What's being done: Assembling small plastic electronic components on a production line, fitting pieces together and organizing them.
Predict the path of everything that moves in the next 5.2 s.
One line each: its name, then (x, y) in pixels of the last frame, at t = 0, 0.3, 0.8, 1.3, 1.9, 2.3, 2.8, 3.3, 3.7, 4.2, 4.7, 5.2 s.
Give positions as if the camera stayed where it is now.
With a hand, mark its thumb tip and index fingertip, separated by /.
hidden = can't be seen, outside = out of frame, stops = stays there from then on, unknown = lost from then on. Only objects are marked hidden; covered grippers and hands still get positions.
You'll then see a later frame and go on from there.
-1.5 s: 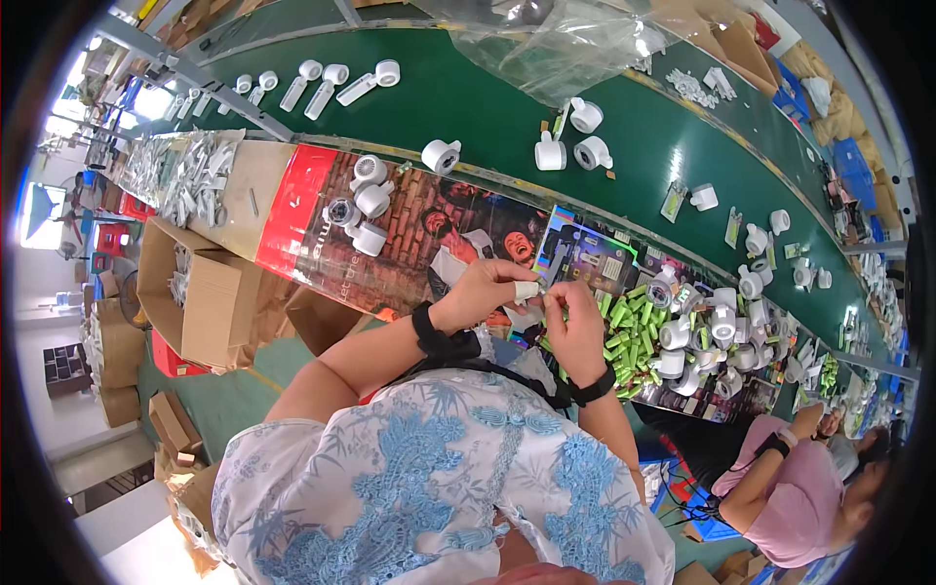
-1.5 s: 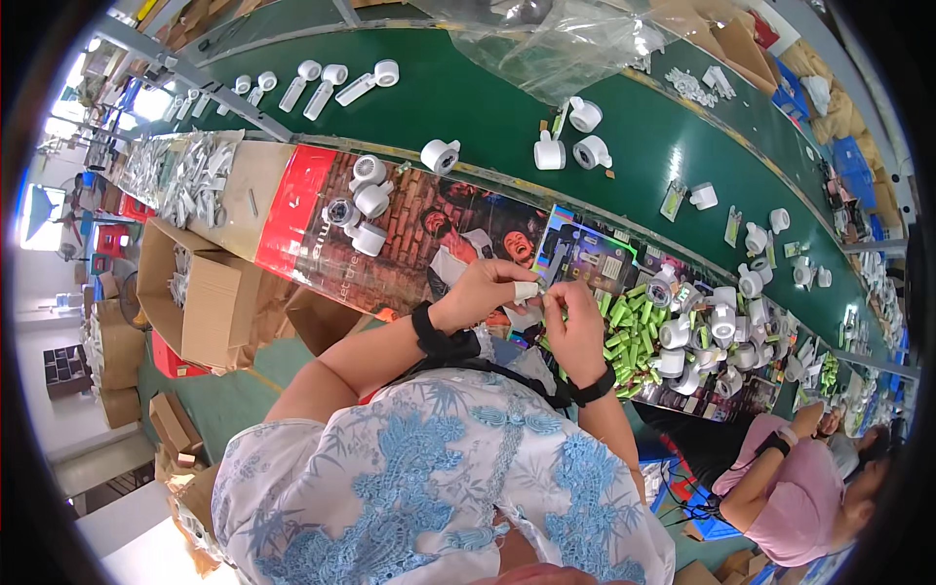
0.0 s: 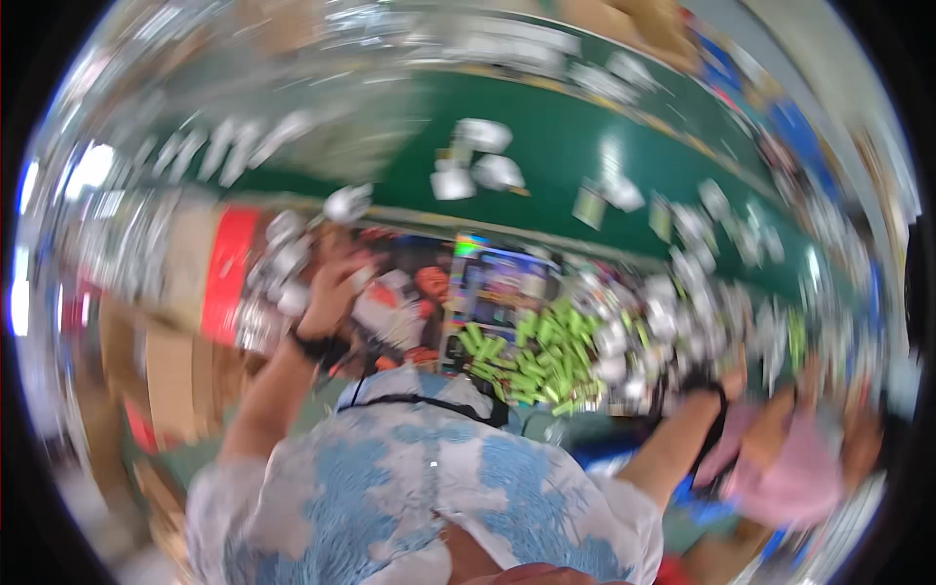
white fan head with wired circuit board: (347, 205) (347, 205) hidden hidden hidden (420, 331) (446, 349) (440, 348) (444, 346) (559, 329) hidden hidden
white fan head with wired circuit board: (292, 298) (292, 298) (292, 298) (292, 298) (292, 298) (292, 298) (292, 298) (292, 298) (292, 298) (292, 298) (292, 298) (312, 300)
left hand: (370, 269)/(377, 270) (329, 203)/(333, 201) (389, 215)/(389, 213) (446, 294)/(433, 288) (420, 283)/(431, 274) (438, 300)/(447, 288) (459, 322)/(472, 313) (451, 323)/(464, 315) (458, 330)/(466, 325) (400, 295)/(411, 277) (276, 310)/(277, 307) (313, 285)/(315, 277)
right hand: (731, 364)/(738, 360) (715, 298)/(725, 294) (656, 313)/(656, 304) (520, 329)/(521, 324) (582, 337)/(582, 331) (556, 344)/(561, 344) (496, 338)/(498, 331) (475, 332)/(478, 329) (479, 334)/(483, 330) (628, 341)/(628, 340) (724, 375)/(727, 369) (592, 325)/(589, 315)

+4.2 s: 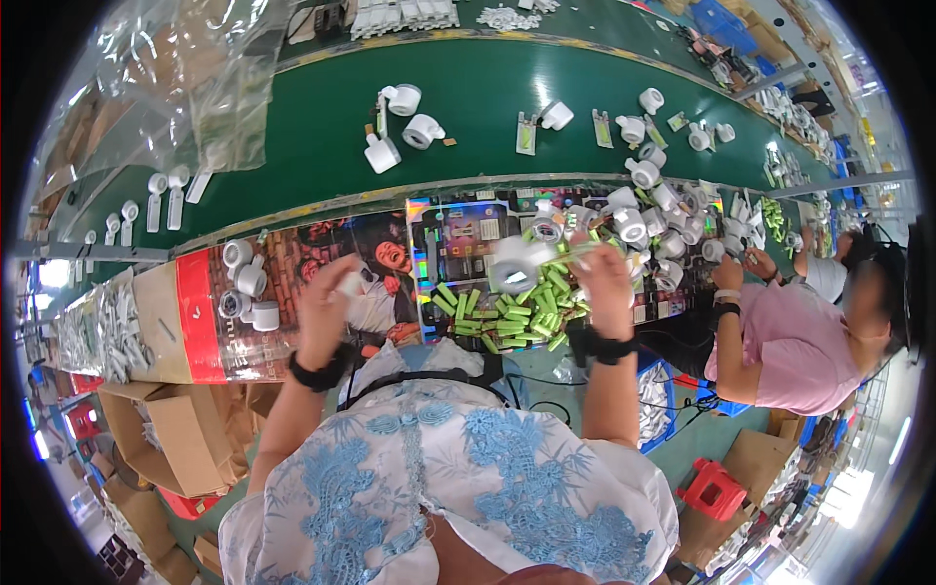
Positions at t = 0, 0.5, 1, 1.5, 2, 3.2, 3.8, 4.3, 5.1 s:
white fan head with wired circuit board: (263, 316) (263, 316) (279, 320) (354, 315) (381, 309) (381, 317) (382, 332) (404, 308) hidden
left hand: (352, 285)/(356, 263) (253, 346)/(252, 343) (274, 307)/(274, 299) (363, 291)/(366, 282) (381, 286)/(394, 275) (391, 290)/(399, 281) (394, 302)/(397, 291) (405, 308)/(409, 284) (229, 293)/(223, 294)
right hand: (590, 255)/(590, 254) (702, 264)/(703, 257) (551, 251)/(546, 243) (523, 270)/(522, 264) (484, 247)/(489, 246) (413, 293)/(415, 289) (414, 298)/(416, 295) (448, 287)/(448, 284) (703, 218)/(709, 208)

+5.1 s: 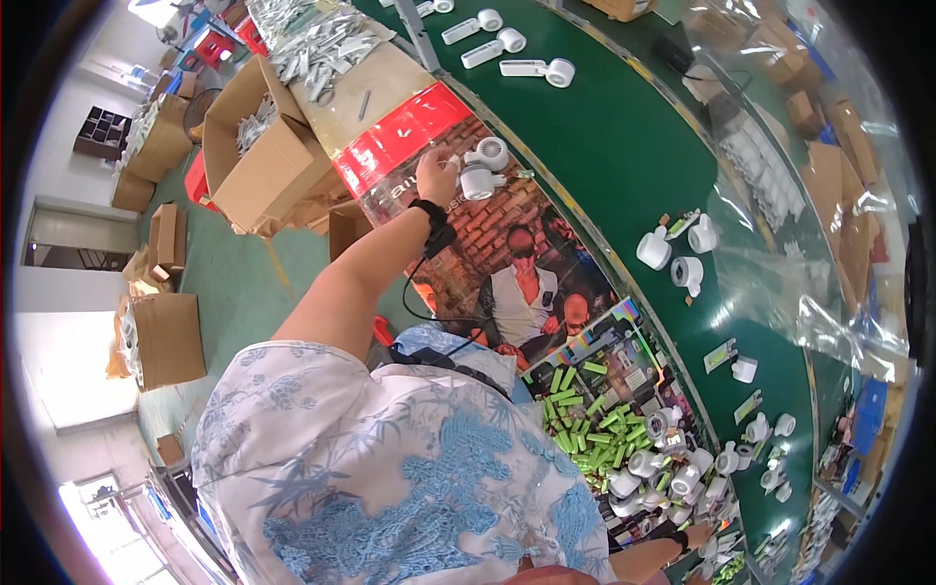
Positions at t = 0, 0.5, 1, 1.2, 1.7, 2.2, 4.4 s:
white fan head with wired circuit board: (477, 181) (477, 168) (518, 221) (529, 283) (552, 350) (552, 360) hidden
green cylindrical battery: hidden hidden hidden hidden (616, 369) (591, 369) hidden
left hand: (451, 159)/(446, 152) (528, 186)/(527, 182) (531, 248)/(541, 245) (540, 255)/(552, 246) (570, 344)/(589, 336) (569, 346)/(582, 343) (471, 167)/(480, 157)
right hand: (707, 524)/(718, 524) (646, 431)/(649, 423) (606, 392)/(612, 390) (608, 387)/(613, 384) (612, 383)/(618, 372) (589, 372)/(594, 353) (730, 512)/(734, 509)

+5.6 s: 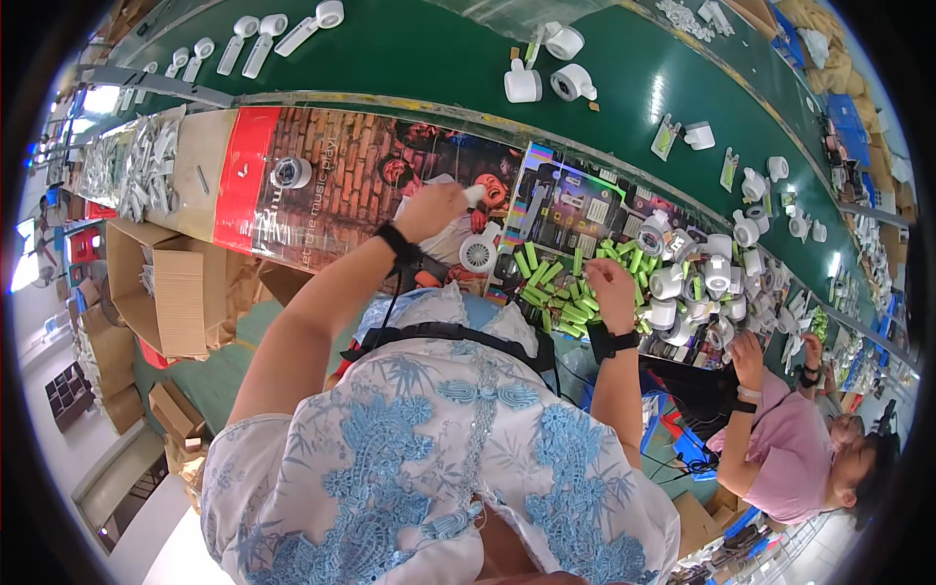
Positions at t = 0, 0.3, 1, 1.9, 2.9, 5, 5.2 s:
white fan head with wired circuit board: (478, 253) (481, 255) (472, 250) (510, 262) (499, 267) hidden hidden
left hand: (463, 206)/(461, 200) (504, 225)/(504, 216) (483, 219)/(487, 189) (498, 237)/(504, 228) (495, 237)/(508, 227) (281, 148)/(282, 150) (312, 147)/(316, 138)
right hand: (591, 269)/(591, 263) (557, 287)/(568, 291) (545, 231)/(536, 221) (524, 242)/(521, 242) (523, 247)/(526, 243) (635, 292)/(632, 284) (609, 277)/(609, 271)

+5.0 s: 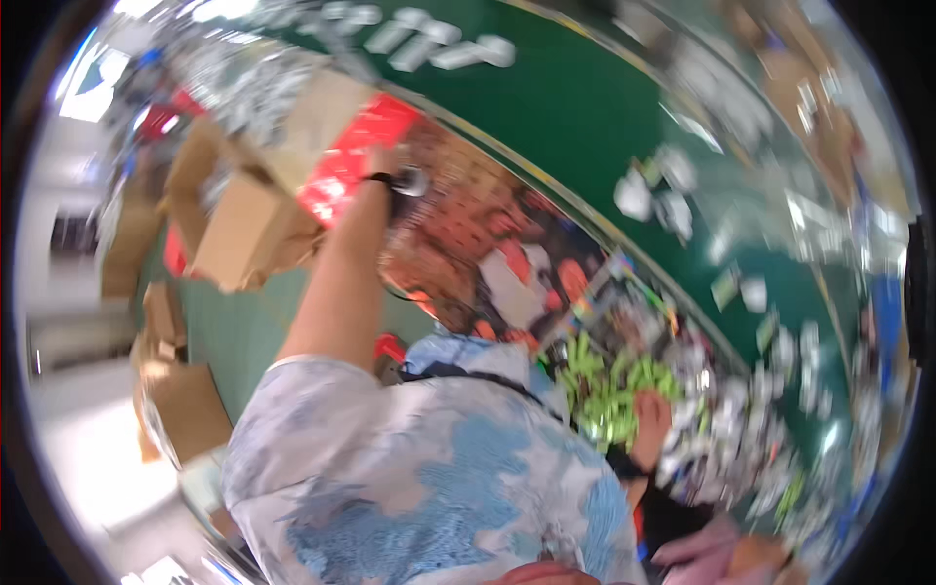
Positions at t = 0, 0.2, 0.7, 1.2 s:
white fan head with exposed dark motor: (409, 181) (409, 181) (567, 325) (566, 345)
left hand: (394, 147)/(392, 150) (426, 163)/(431, 156) (555, 289)/(570, 280) (567, 316)/(581, 312)
right hand: (654, 403)/(654, 397) (636, 384)/(638, 379) (585, 390)/(588, 379) (644, 343)/(645, 329)

